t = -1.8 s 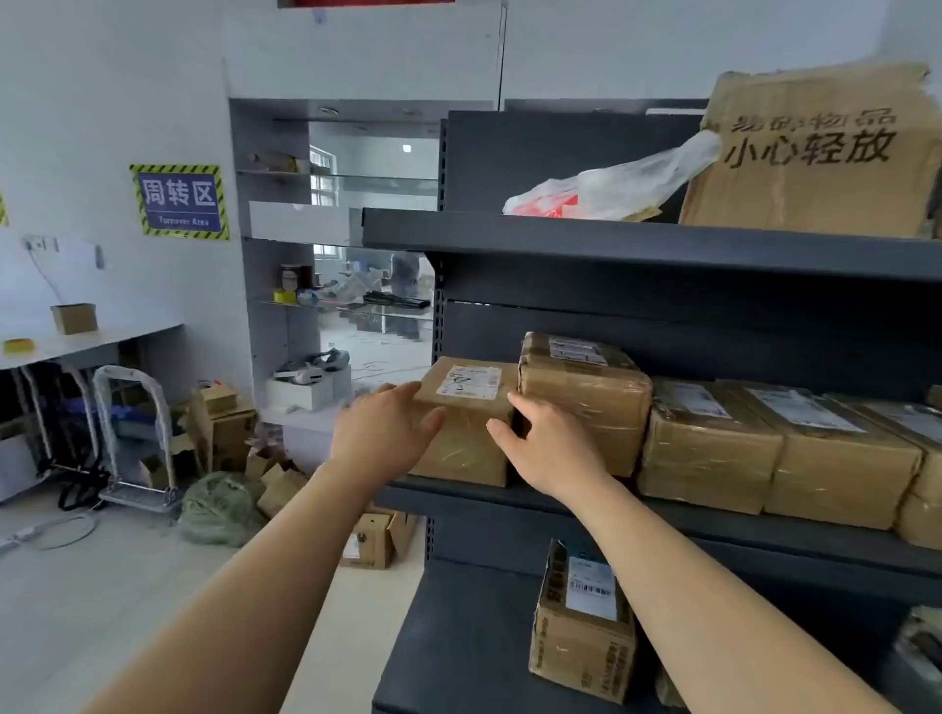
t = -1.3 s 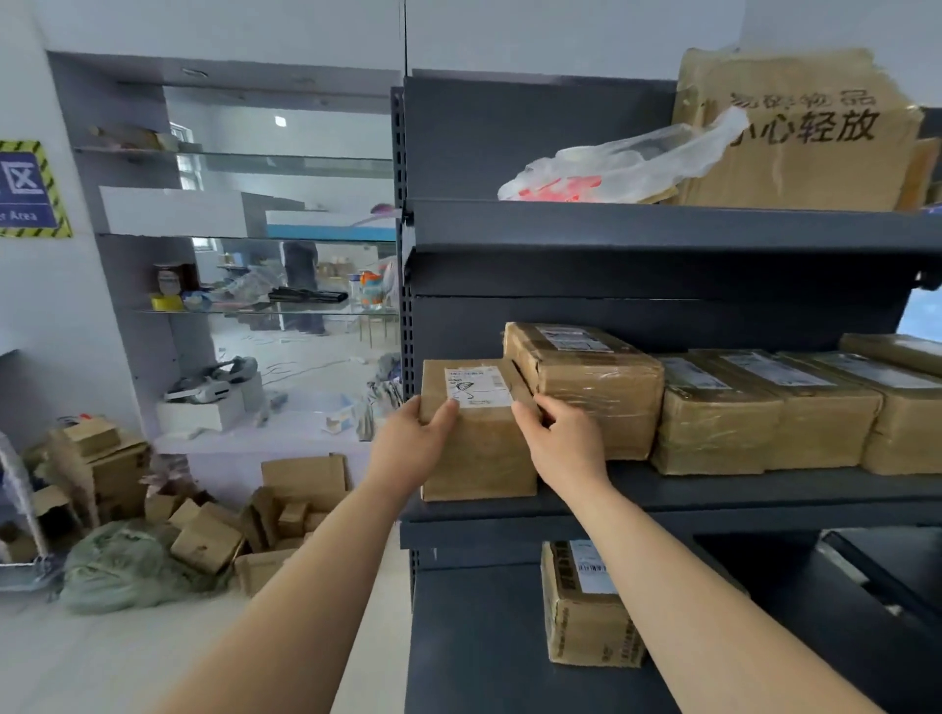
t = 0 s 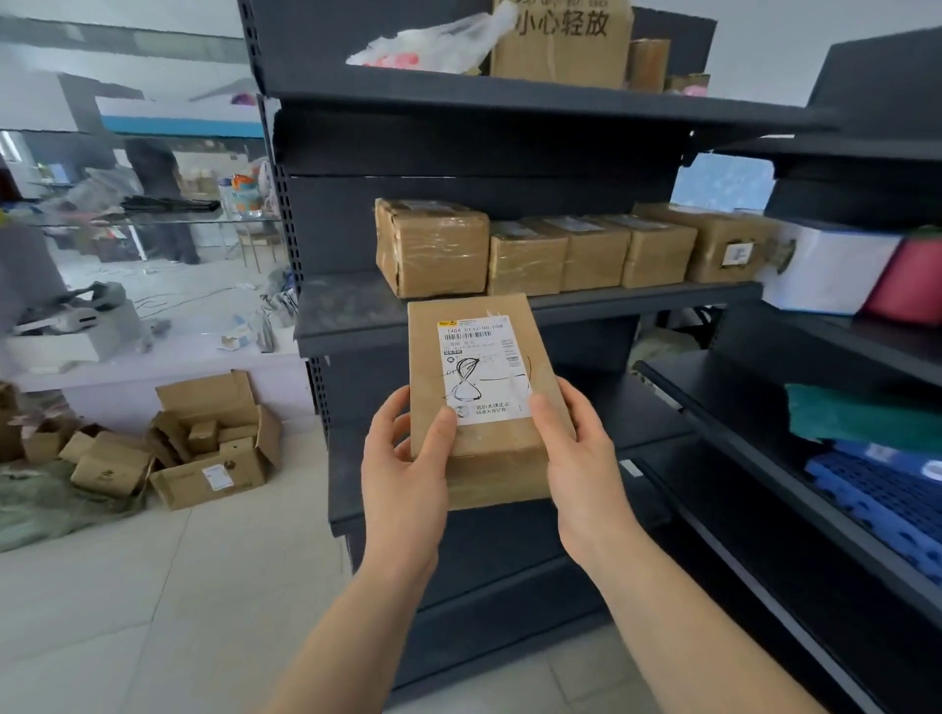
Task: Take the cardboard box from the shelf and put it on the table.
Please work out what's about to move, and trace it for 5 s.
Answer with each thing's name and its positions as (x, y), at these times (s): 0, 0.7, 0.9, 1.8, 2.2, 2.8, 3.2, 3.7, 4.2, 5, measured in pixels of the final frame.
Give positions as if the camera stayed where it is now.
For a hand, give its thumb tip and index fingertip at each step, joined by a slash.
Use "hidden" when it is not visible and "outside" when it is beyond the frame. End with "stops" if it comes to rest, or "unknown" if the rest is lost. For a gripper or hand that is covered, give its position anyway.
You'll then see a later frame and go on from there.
small cardboard box with an 8 on its label: (480, 397) outside outside hidden hidden hidden hidden hidden hidden hidden
left hand: (446, 405)/(416, 381) outside outside unknown
right hand: (534, 395)/(539, 370) outside outside unknown

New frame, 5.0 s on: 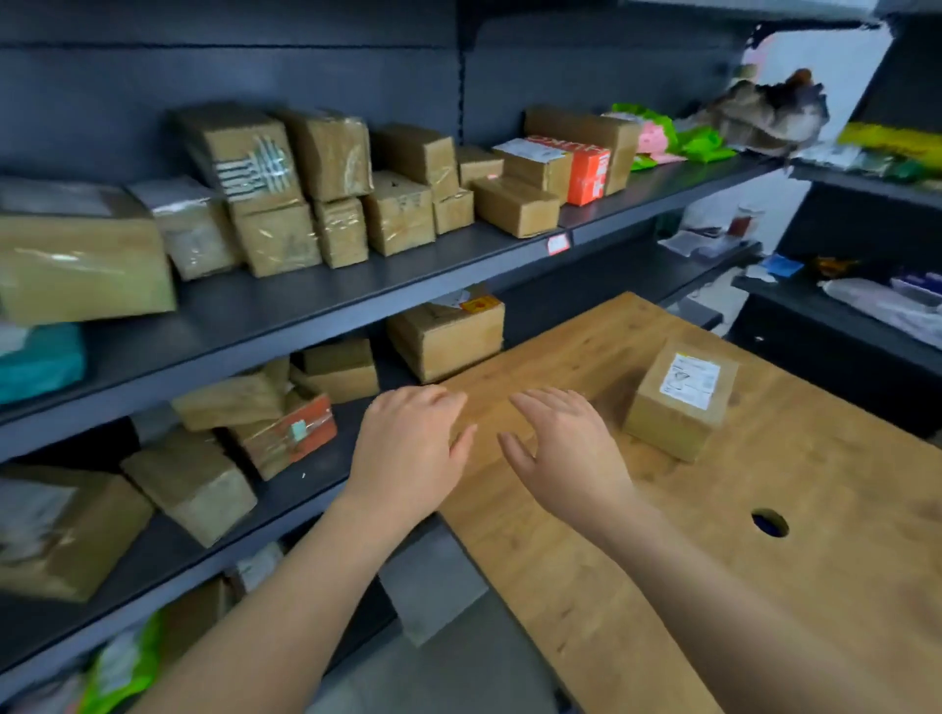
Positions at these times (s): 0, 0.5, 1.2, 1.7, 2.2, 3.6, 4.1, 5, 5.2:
left hand: (476, 420)/(467, 389) outside unknown
right hand: (497, 429)/(505, 388) outside unknown

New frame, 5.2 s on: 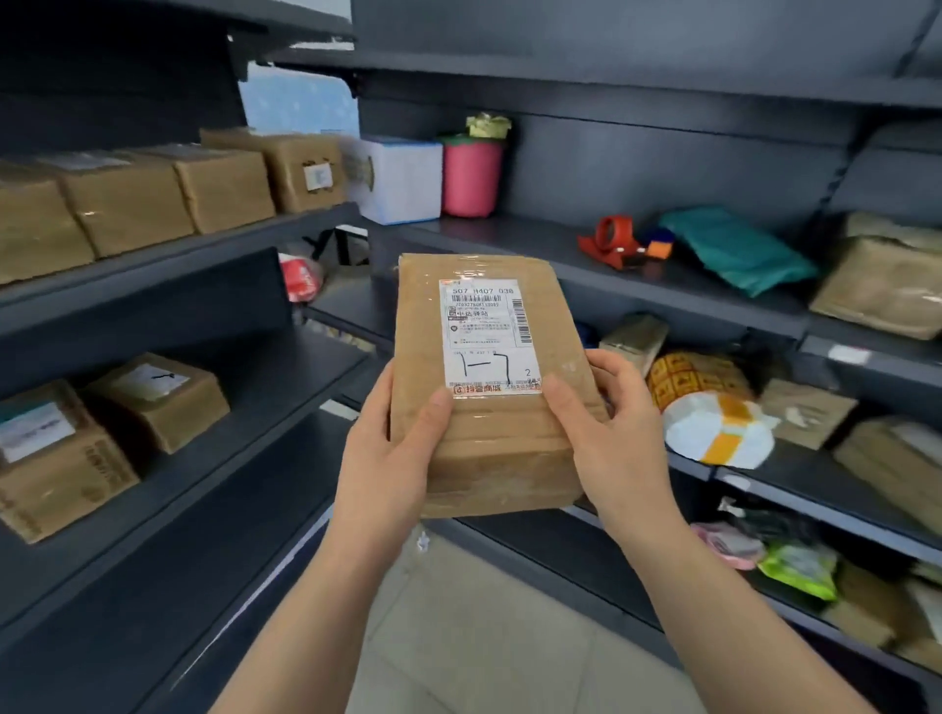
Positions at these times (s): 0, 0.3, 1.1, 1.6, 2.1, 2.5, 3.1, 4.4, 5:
large taped cardboard box marked 1-7: (490, 383) (667, 360) outside hidden hidden hidden hidden hidden hidden
left hand: (449, 382)/(431, 347) (622, 362)/(610, 328) outside outside unknown
right hand: (547, 376)/(570, 350) (710, 376)/(744, 358) outside unknown

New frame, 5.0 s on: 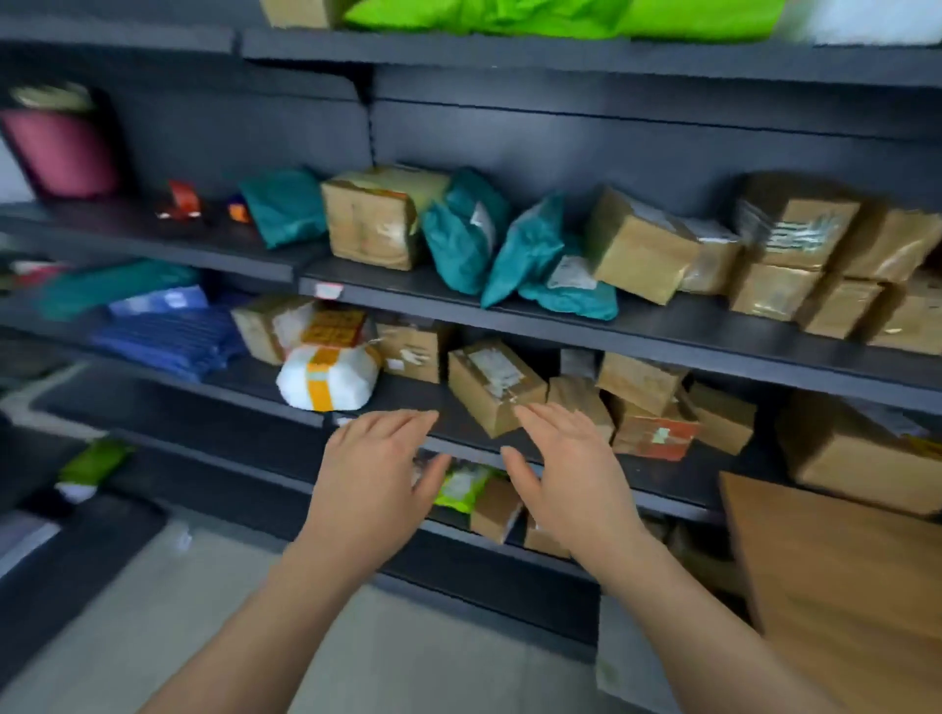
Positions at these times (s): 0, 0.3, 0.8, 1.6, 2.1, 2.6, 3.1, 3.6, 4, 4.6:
left hand: (442, 460)/(429, 420) (122, 465)/(102, 432) outside outside outside outside outside outside outside outside
right hand: (504, 444)/(513, 401) (206, 423)/(217, 384) outside outside outside outside outside outside outside outside

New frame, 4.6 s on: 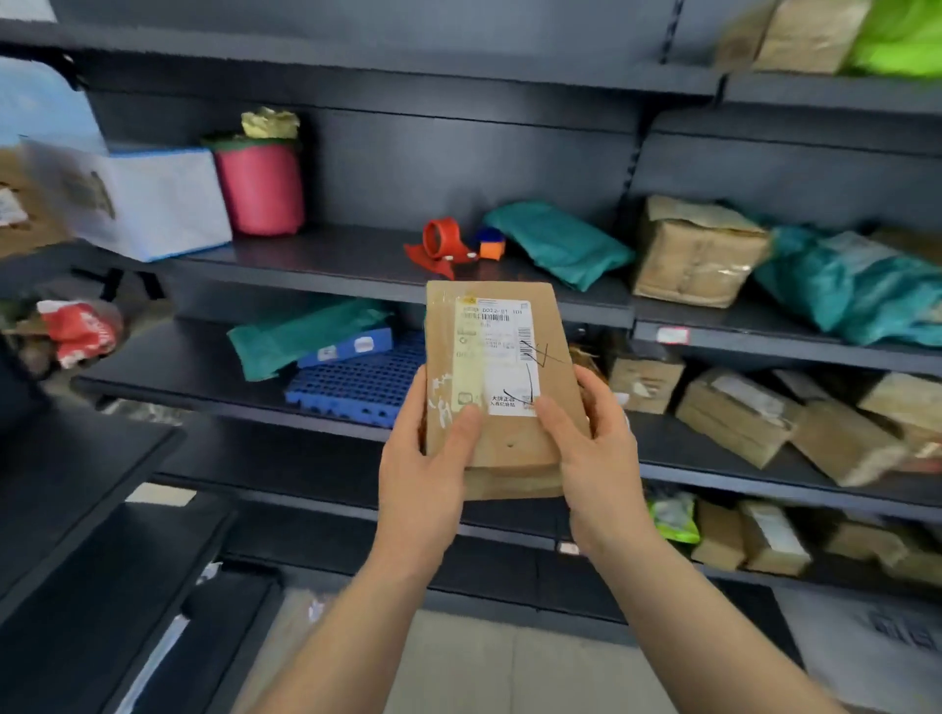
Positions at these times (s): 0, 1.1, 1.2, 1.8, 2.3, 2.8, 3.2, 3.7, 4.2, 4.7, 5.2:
cardboard box with yellowish tape over its label: (497, 387) outside outside outside hidden outside outside outside outside hidden hidden
left hand: (479, 402)/(450, 354) outside outside outside outside outside outside outside outside outside (812, 493)/(781, 466)
right hand: (540, 396)/(561, 359) outside outside outside unknown

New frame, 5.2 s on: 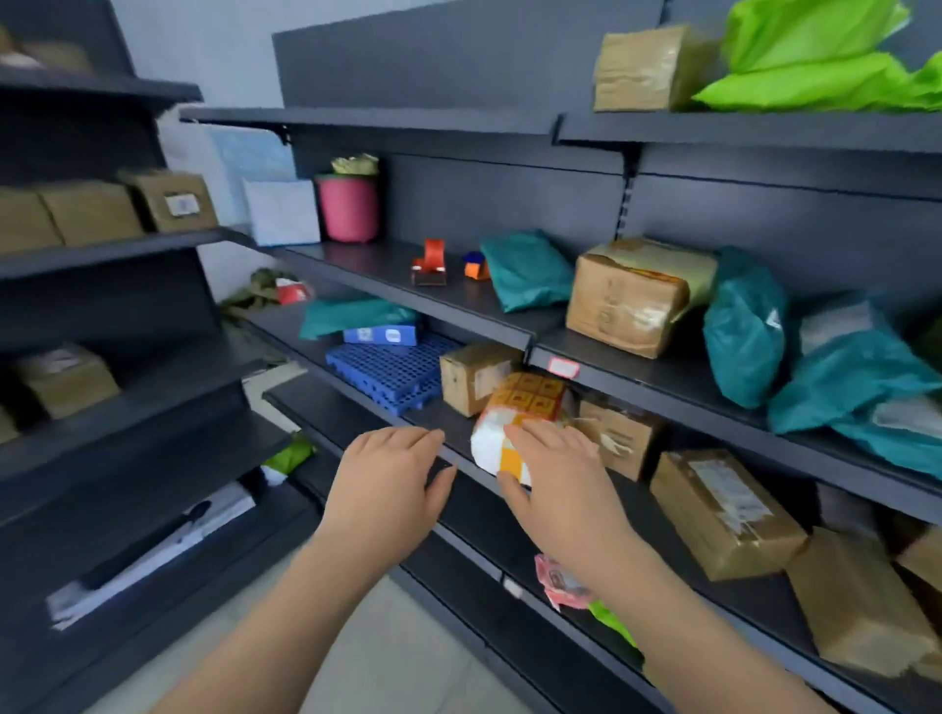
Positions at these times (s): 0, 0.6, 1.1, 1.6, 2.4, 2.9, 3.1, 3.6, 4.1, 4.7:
cardboard box with a handwritten 3: (24, 221) (24, 221) (24, 221) (24, 221) outside outside outside outside (87, 270) (344, 422)
left hand: (444, 484)/(434, 452) (148, 376)/(129, 353) outside outside outside outside outside outside outside (275, 376)/(294, 340)
right hand: (496, 462)/(499, 417) (187, 368)/(185, 339) (35, 287)/(38, 262) (22, 212)/(27, 195) outside outside outside outside (48, 240)/(76, 220) (320, 399)/(370, 380)

